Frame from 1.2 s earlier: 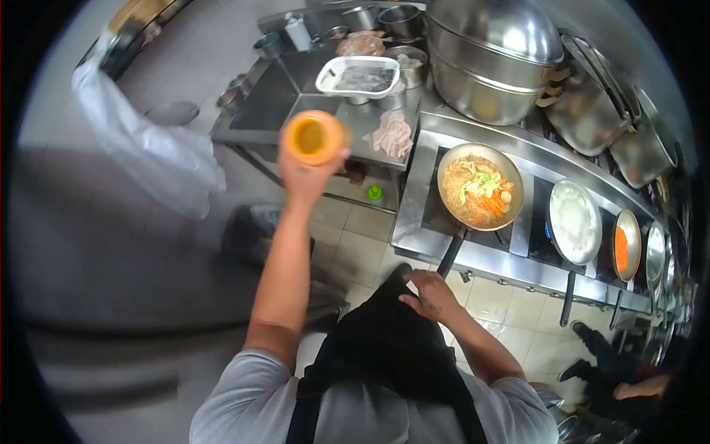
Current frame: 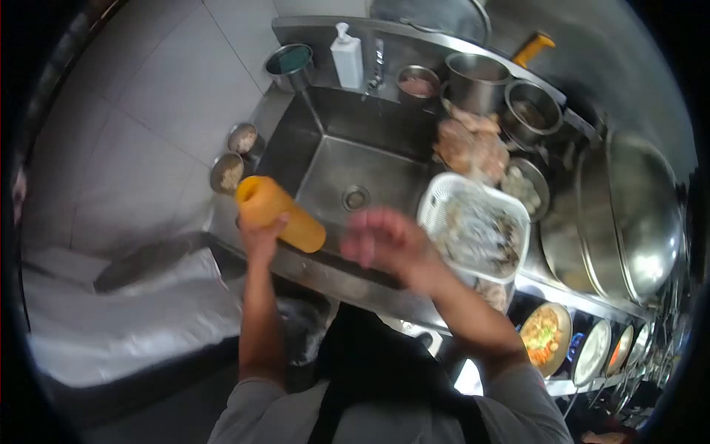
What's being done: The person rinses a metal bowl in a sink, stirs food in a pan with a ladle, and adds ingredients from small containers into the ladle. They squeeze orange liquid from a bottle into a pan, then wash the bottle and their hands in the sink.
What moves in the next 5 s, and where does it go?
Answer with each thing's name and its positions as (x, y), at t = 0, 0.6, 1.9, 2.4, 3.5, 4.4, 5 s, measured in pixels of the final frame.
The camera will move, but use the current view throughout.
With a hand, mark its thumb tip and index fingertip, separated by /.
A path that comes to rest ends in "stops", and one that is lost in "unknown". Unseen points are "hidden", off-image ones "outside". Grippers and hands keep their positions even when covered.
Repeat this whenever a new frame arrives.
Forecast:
orange plastic squeeze bottle: (282, 214) (337, 155) (352, 134) (366, 119) (361, 178) (369, 159) hidden
left hand: (286, 213)/(261, 193) (349, 155)/(340, 135) (387, 136)/(378, 111) (380, 133)/(377, 111) (364, 156)/(379, 171) (378, 136)/(374, 126) (379, 133)/(375, 111)
right hand: (370, 242)/(361, 218) (402, 92)/(399, 88) (378, 117)/(380, 118) (374, 126)/(376, 119) (354, 181)/(375, 160) (370, 181)/(390, 165) (356, 111)/(355, 116)

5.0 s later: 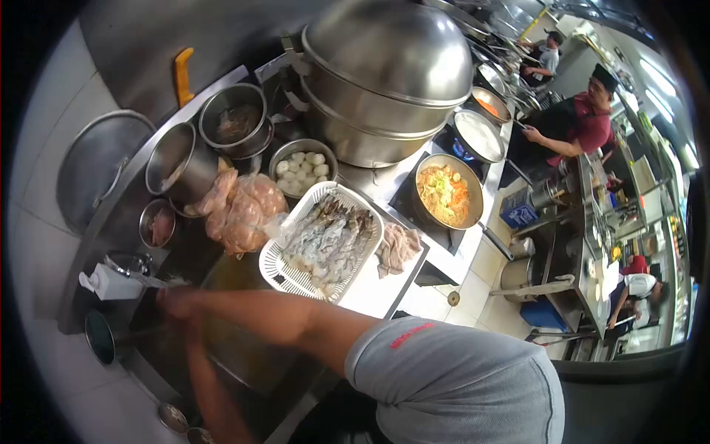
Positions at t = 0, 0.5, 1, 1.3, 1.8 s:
left hand: (194, 292)/(172, 285) (189, 294)/(168, 281) (203, 302)/(182, 294) (208, 308)/(187, 298) (206, 290)/(189, 280)
right hand: (168, 307)/(172, 309) (170, 312)/(170, 305) (176, 315)/(174, 307) (197, 322)/(195, 307) (258, 375)/(247, 363)

